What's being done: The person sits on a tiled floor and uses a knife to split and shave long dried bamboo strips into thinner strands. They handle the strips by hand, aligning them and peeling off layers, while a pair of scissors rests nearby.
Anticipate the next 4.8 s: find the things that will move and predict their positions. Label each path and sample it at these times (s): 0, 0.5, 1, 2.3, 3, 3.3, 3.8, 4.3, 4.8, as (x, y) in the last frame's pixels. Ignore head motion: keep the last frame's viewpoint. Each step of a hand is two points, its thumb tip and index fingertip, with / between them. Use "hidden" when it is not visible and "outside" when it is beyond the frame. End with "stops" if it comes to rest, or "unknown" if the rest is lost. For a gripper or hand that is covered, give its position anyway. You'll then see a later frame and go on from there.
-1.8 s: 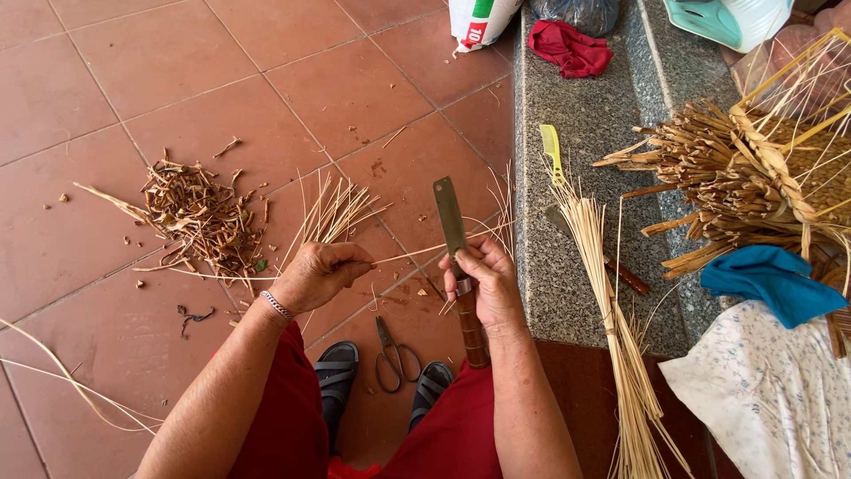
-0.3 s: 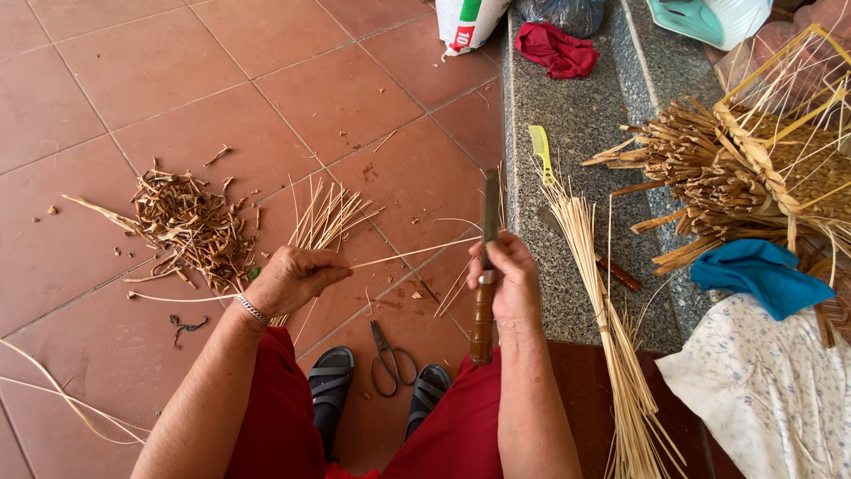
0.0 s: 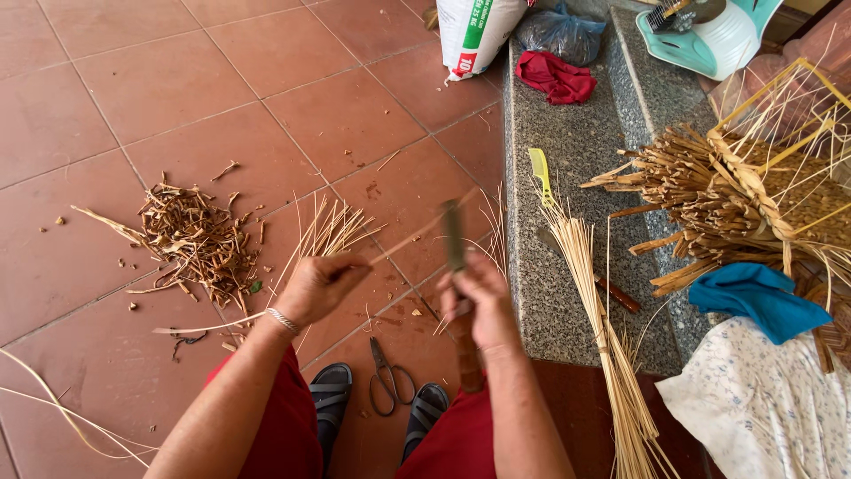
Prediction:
wooden-handled knife: (460, 294) (477, 286) (430, 297) (407, 308) (483, 289) (510, 276) (500, 253) (481, 269) (461, 280)
thin bamboo strip: (328, 279) (358, 287) (352, 286) (351, 295) (303, 291) (214, 297) (85, 400) (96, 415) (96, 415)
left hand: (363, 274)/(366, 268) (367, 289)/(374, 287) (373, 283)/(380, 280) (376, 289)/(382, 282) (334, 291)/(340, 284) (234, 275)/(236, 268) (60, 402)/(56, 382) (84, 371)/(81, 370) (275, 350)/(271, 348)
right hand: (463, 273)/(458, 258) (472, 262)/(468, 253) (423, 274)/(418, 269) (405, 283)/(403, 279) (491, 263)/(489, 256) (519, 252)/(515, 244) (504, 238)/(498, 232) (484, 243)/(475, 237) (461, 263)/(457, 256)

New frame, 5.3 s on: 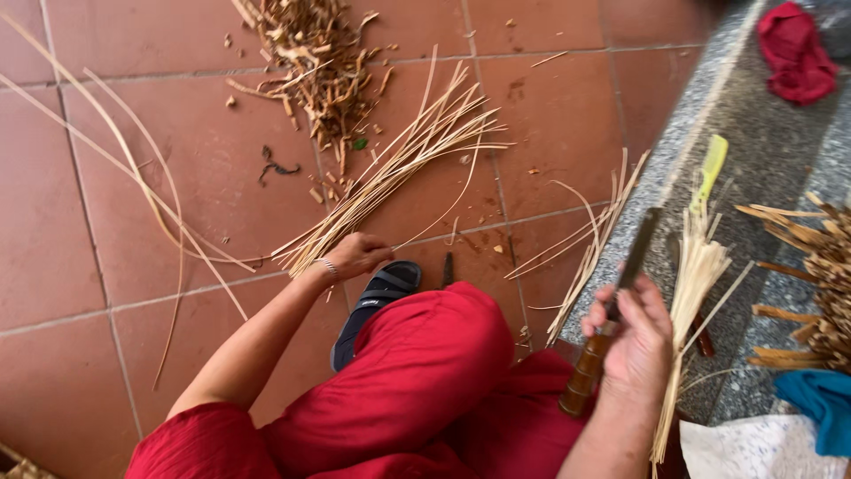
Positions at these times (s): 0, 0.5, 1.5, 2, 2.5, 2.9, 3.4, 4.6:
wooden-handled knife: (612, 313) (607, 339) (575, 309) (620, 318) (587, 313) (560, 312) (629, 328) (609, 320)
thin bamboo strip: (439, 220) (575, 171) (674, 226) (608, 249) (536, 234) (484, 231) (472, 225) (459, 232)
left hand: (398, 253)/(397, 259) (502, 246)/(505, 238) (523, 274)/(523, 268) (501, 256)/(504, 244) (517, 255)/(512, 253) (528, 271)/(530, 263) (503, 259)/(504, 255) (528, 277)/(525, 278)
right hand: (624, 293)/(628, 274) (620, 319)/(626, 281) (584, 294)/(587, 276) (631, 303)/(636, 291) (596, 298)/(601, 284) (572, 297)/(579, 283) (644, 312)/(652, 300) (621, 306)/(628, 292)

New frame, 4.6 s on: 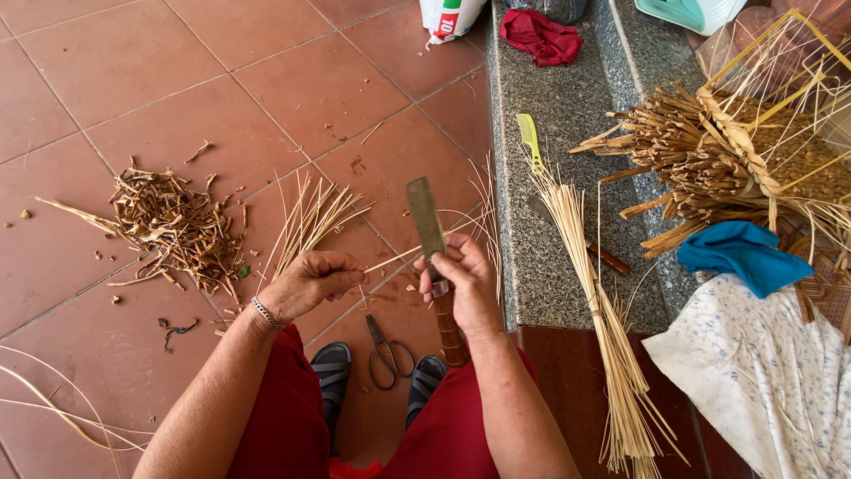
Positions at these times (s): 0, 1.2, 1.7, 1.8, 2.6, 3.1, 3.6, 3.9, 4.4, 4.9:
wooden-handled knife: (436, 271) (453, 261) (414, 280) (424, 275) (395, 289) (436, 268) (412, 282) (433, 274) (397, 295) (425, 281)
thin bamboo strip: (339, 282) (257, 198) (75, 175) (159, 176) (512, 184) (489, 208) (414, 240) (390, 254) (370, 266) (369, 270)
left hand: (359, 277)/(366, 281) (377, 249)/(370, 229) (281, 201)/(288, 195) (308, 210)/(316, 197) (367, 255)/(369, 250) (347, 259)/(349, 255) (364, 267)/(369, 267) (346, 271)/(353, 273) (368, 271)/(372, 268) (360, 274)/(365, 277)
right hand: (435, 255)/(435, 243) (464, 233)/(456, 214) (415, 252)/(408, 228) (424, 252)/(416, 220) (390, 269)/(382, 251) (435, 246)/(437, 235) (409, 265)/(408, 249) (432, 257)/(430, 241) (395, 277)/(396, 264) (425, 264)/(425, 249)

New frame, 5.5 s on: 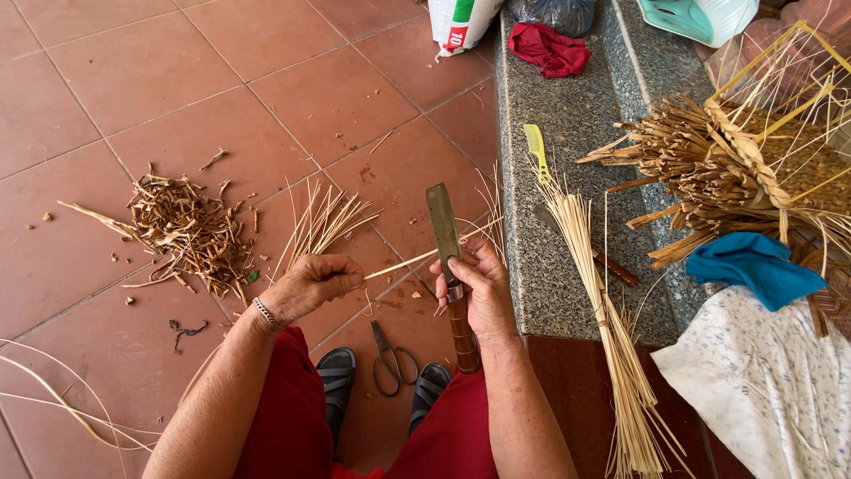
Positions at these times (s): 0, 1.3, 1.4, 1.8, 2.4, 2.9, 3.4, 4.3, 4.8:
wooden-handled knife: (453, 278) (509, 267) (483, 273) (411, 298) (453, 274) (411, 282) (434, 275) (448, 270) (429, 283)
thin bamboo strip: (370, 277) (420, 260) (458, 244) (452, 233) (432, 244) (391, 252) (378, 262) (311, 285) (286, 306)
left hand: (357, 280)/(362, 284) (341, 280)/(347, 284) (352, 278)/(358, 279) (374, 275)/(382, 273) (358, 274)/(364, 276) (373, 262)/(378, 265) (368, 267)/(371, 270) (355, 274)/(360, 276) (367, 277)/(373, 278)
right hand: (454, 258)/(455, 245) (510, 246)/(509, 241) (483, 254)/(480, 249) (407, 275)/(403, 264) (450, 250)/(450, 238) (408, 259)/(408, 252) (428, 252)/(430, 241) (450, 248)/(451, 238) (426, 264)/(424, 255)

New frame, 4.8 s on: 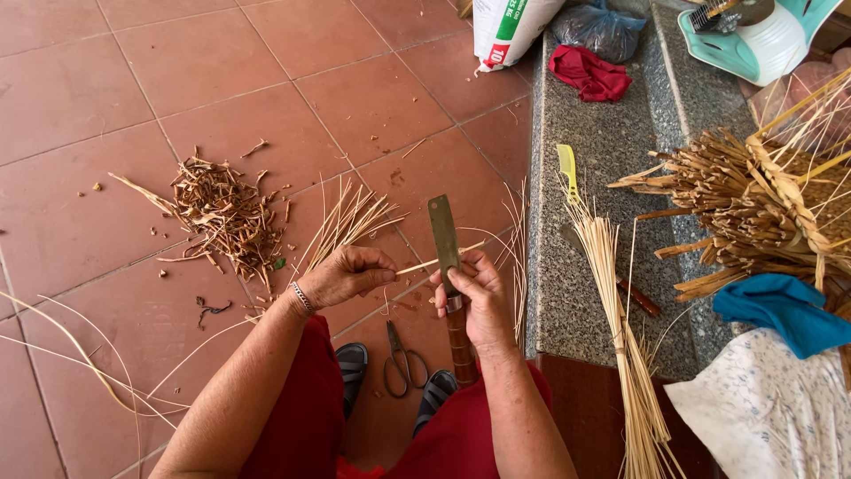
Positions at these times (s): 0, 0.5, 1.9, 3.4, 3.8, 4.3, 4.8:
wooden-handled knife: (452, 289) (472, 288) (460, 288) (425, 306) (433, 303) (469, 295) (488, 293)
thin bamboo strip: (312, 295) (291, 305) (487, 244) (542, 248) (530, 245) (508, 255) (474, 265)
left hand: (392, 276)/(397, 279) (385, 267)/(389, 269) (388, 279)/(391, 281) (399, 280)/(403, 283) (391, 284)/(395, 292) (373, 290)/(376, 297) (370, 281)/(373, 278)
right hand: (451, 270)/(450, 260) (477, 265)/(475, 246) (460, 267)/(458, 259) (424, 288)/(421, 270) (433, 283)/(428, 272) (473, 275)/(470, 266) (489, 272)/(489, 268)

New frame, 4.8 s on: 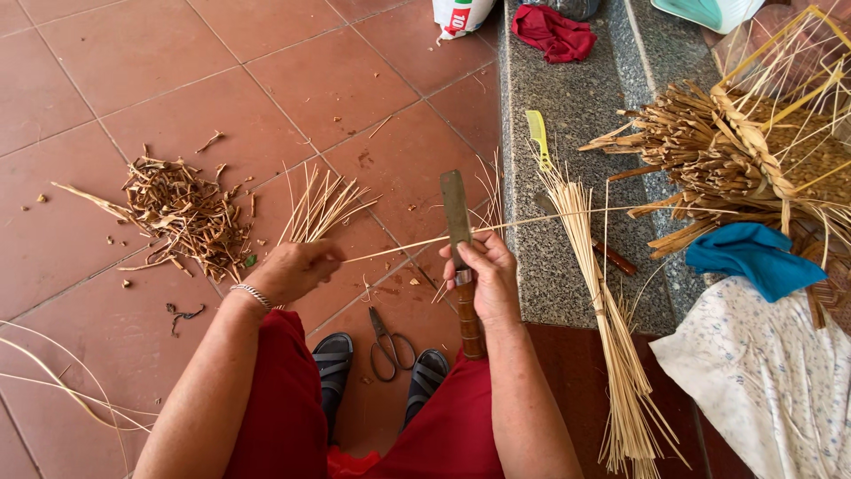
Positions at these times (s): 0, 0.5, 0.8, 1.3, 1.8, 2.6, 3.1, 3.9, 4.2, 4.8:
wooden-handled knife: (461, 265) (416, 272) (451, 263) (411, 278) (461, 258) (433, 254) (448, 224) (449, 227) (441, 238) (421, 248)
thin bamboo strip: (445, 238) (362, 258) (348, 261) (307, 293) (249, 310) (275, 283) (233, 321) (58, 371) stops
left hand: (341, 265)/(343, 261) (367, 261)/(371, 261) (335, 267)/(339, 270) (363, 265)/(369, 260) (341, 267)/(342, 270) (340, 253)/(339, 252) (216, 322)/(213, 322) (32, 367)/(16, 369) (179, 330)/(181, 329) (234, 284)/(237, 273)
right hand: (461, 243)/(461, 239) (416, 251)/(416, 244) (454, 241)/(454, 236) (412, 254)/(413, 248) (465, 233)/(465, 228) (429, 226)/(427, 210) (445, 197)/(445, 183) (447, 210)/(444, 197) (437, 217)/(433, 204) (416, 222)/(412, 211)

